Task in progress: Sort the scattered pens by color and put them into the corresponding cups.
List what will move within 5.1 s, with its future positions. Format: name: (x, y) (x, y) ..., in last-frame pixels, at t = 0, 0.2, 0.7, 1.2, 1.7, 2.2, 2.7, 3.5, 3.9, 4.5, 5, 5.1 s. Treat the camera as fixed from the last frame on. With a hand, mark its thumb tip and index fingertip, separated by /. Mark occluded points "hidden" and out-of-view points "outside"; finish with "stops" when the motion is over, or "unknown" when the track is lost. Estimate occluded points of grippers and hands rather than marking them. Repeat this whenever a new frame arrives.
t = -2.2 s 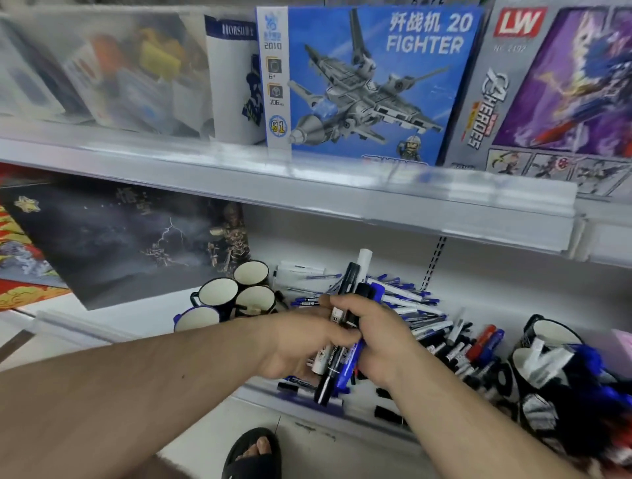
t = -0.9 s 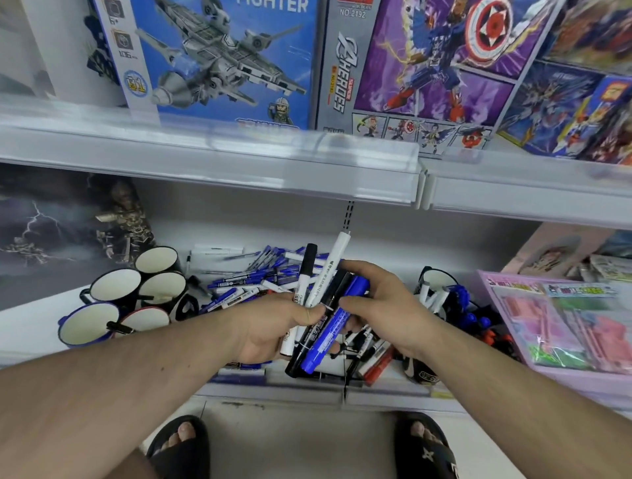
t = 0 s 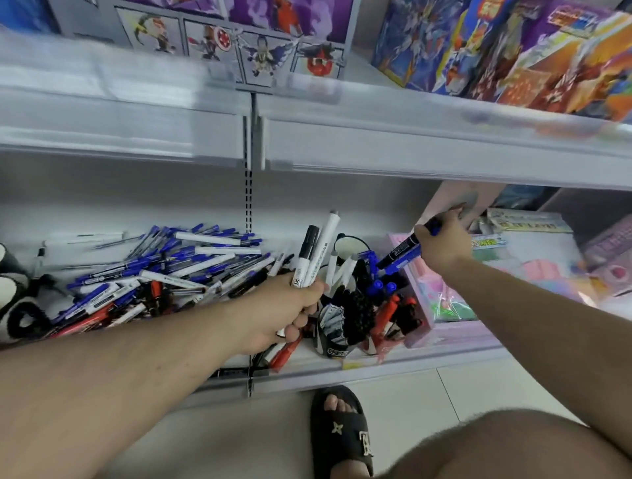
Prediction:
thick blue marker: (407, 257) (395, 267) (371, 278) (374, 279) (374, 279) (374, 279) (374, 279) hidden hidden hidden hidden hidden
thick black marker: (407, 244) (392, 257) (367, 266) (368, 266) (367, 264) (368, 264) (368, 258) (367, 265) (362, 269) hidden hidden hidden
white marker: (316, 262) (316, 263) (308, 264) (313, 267) (303, 267) (305, 270) (304, 272) (304, 276) (307, 280) (301, 279) (336, 275) (332, 276)
white marker with black cap: (300, 272) (298, 275) (294, 272) (296, 277) (287, 275) (288, 279) (287, 280) (286, 284) (289, 286) (286, 285) (256, 295) (260, 290)
left hand: (320, 287)/(328, 292) (319, 288)/(325, 293) (314, 284)/(319, 291) (314, 290)/(321, 298) (305, 290)/(307, 302) (305, 294)/(306, 302) (303, 296)/(305, 303) (303, 298)/(304, 304) (306, 302)/(306, 306) (298, 299)/(297, 308) (265, 288)/(271, 303) (261, 292)/(269, 302)
right hand: (419, 226)/(427, 227) (400, 241)/(407, 236) (373, 269)/(377, 262) (356, 285)/(381, 249) (357, 275)/(379, 249) (376, 272)/(383, 259) (374, 258)/(373, 252) (373, 266)/(371, 254) (362, 262)/(359, 254) (313, 242)/(311, 245) (347, 254)/(342, 245) (341, 265)/(332, 249)

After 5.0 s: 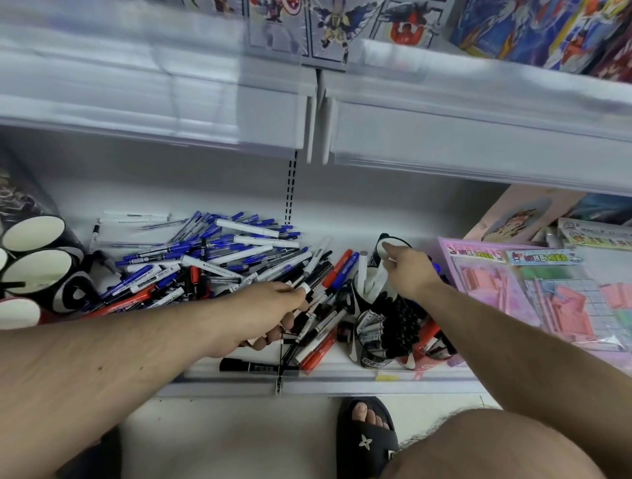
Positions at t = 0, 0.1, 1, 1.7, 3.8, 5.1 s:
white marker with black cap: (294, 296) (299, 291) (324, 278) (460, 325) hidden hidden
left hand: (304, 290)/(309, 306) (300, 294)/(308, 305) (296, 302)/(306, 293) (343, 342)/(352, 310) (204, 319)/(219, 312) unknown
right hand: (393, 258)/(387, 247) (384, 269)/(375, 250) (368, 251)/(372, 241) (504, 298)/(484, 289) (259, 317)/(293, 292) (149, 272)/(162, 193)

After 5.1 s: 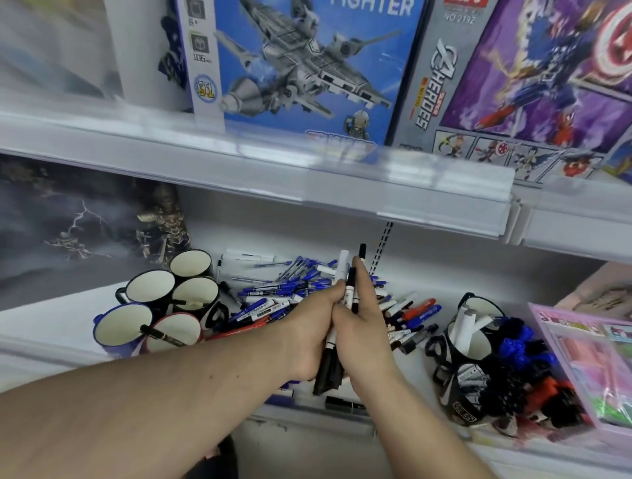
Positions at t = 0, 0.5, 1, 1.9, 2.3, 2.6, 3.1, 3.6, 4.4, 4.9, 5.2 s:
white marker: (341, 272) (329, 261) (292, 264) (315, 257) (348, 267) (324, 260) (385, 294) (400, 304) (376, 291) (360, 276) (375, 301)
red marker: hidden (342, 266) (315, 291) (338, 271) (365, 287) (347, 277) (394, 316) (408, 328) (391, 313) (375, 305) (372, 336)
thin black-and-white pen: (348, 301) (351, 302) (383, 317) (376, 313) (396, 341) (392, 299) (486, 307) (485, 370) hidden hidden hidden
thin black-and-white pen: (357, 272) (352, 261) (322, 275) (359, 297) (387, 340) (380, 301) (475, 313) (482, 379) hidden hidden hidden
thin black-and-white pen: (330, 341) (322, 338) (315, 324) (336, 312) (357, 334) (358, 317) (381, 363) (388, 370) (381, 352) (390, 326) (467, 305)
right hand: (336, 305)/(350, 248) (339, 295)/(342, 267) (381, 282)/(363, 280) (362, 319)/(355, 336) (366, 317)/(369, 337) (389, 314)/(392, 304) (512, 311)/(514, 307) (512, 372)/(503, 358) (443, 324)/(434, 332) (406, 344)/(402, 354) (525, 326)/(514, 315)

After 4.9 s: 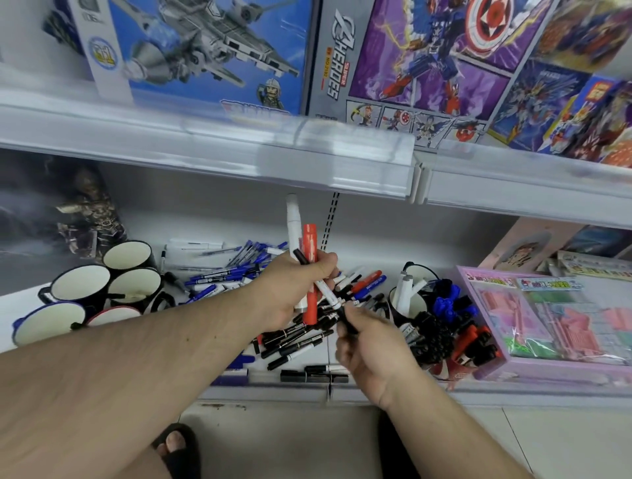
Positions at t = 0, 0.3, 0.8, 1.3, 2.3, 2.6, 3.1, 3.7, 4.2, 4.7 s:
white marker: (295, 247) (311, 270) (325, 285) (314, 295) (331, 269) (366, 287) (385, 281) (377, 294) (370, 304) (370, 300)
red marker: (311, 274) (311, 303) (330, 312) (319, 323) (384, 294) (455, 280) (489, 292) (454, 298) hidden hidden
thin black-and-white pen: (326, 291) (395, 267) (421, 334) hidden hidden hidden hidden hidden hidden hidden
left hand: (335, 259)/(334, 265) (334, 301)/(335, 299) (351, 307)/(356, 302) (339, 314)/(351, 307) (359, 293)/(356, 290) (383, 299)/(380, 304) (398, 285)/(398, 294) (388, 295)/(392, 304) (370, 312)/(382, 301) (371, 287)/(380, 291)
right hand: (342, 307)/(338, 315) (441, 279)/(433, 271) (443, 323)/(436, 316) (399, 316)/(409, 315) (411, 294)/(416, 286) (492, 268)/(495, 258) (514, 282)/(513, 275) (445, 303)/(452, 302) (424, 246)/(403, 260) (384, 290)/(378, 303)

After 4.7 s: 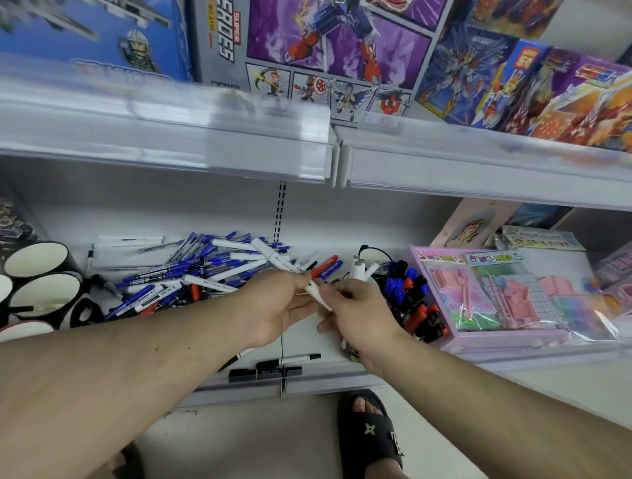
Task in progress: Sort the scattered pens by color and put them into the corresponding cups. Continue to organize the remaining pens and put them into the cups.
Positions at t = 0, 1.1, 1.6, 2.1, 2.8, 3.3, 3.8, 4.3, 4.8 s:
white marker: (314, 291) (342, 273) (357, 278) stops
thick black marker: (265, 373) (265, 373) (265, 373) (253, 367) (251, 312) (204, 319) (213, 307) (199, 320) (192, 321)
thin black-and-white pen: (288, 360) (288, 360) (276, 355) (249, 361) (245, 286) (219, 285) (216, 281) (214, 289) (204, 292)
red marker: (324, 267) (324, 267) (324, 267) (324, 267) (324, 267) (324, 267) (324, 267) (296, 280) (305, 283)
left hand: (311, 278)/(321, 282) (280, 324)/(274, 296) (232, 337)/(231, 312) (231, 334)/(230, 318) (219, 337)/(209, 306) (229, 291)/(223, 306) (223, 290)/(227, 298) (215, 305)/(214, 311) (218, 304)/(209, 315)
right hand: (324, 282)/(319, 295) (333, 271)/(337, 256) (261, 361)/(300, 335) (254, 368)/(252, 348) (244, 301)/(250, 299) (269, 260)/(265, 281) (296, 277)/(311, 275) (275, 302)/(285, 299) (300, 312)/(298, 304)

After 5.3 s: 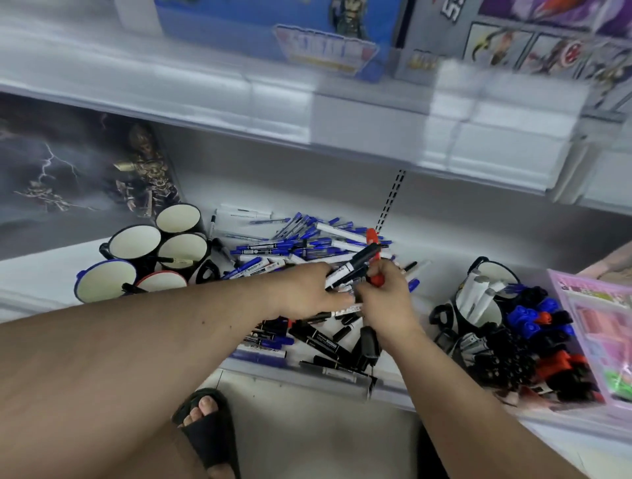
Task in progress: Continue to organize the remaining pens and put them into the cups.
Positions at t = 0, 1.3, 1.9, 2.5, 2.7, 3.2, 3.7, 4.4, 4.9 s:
thick black marker: (341, 281) (306, 300) (458, 309) (452, 316) (455, 318) (418, 313) (324, 288) (68, 274) (21, 305)
thin black-and-white pen: (342, 272) (307, 255) (469, 274) (462, 283) (465, 284) (431, 268) (321, 251) (52, 241) outside
red marker: (374, 257) (392, 290) (629, 318) (571, 320) hidden hidden hidden hidden hidden
gray marker with black cap: hidden (322, 298) (486, 312) (480, 321) (481, 322) (457, 300) (357, 287) (173, 257) (120, 264)
left hand: (356, 297)/(342, 294) (344, 307)/(336, 296) (507, 316)/(491, 321) (501, 320)/(487, 328) (506, 321)/(489, 328) (467, 305)/(470, 304) (357, 280)/(362, 283) (84, 263)/(100, 250) (22, 291)/(45, 282)
right hand: (357, 289)/(362, 277) (422, 279)/(408, 292) outside (580, 312)/(579, 288) (543, 319)/(545, 303) (478, 262)/(461, 286) (354, 285)/(340, 306) (190, 252)/(194, 246) (125, 248)/(122, 233)

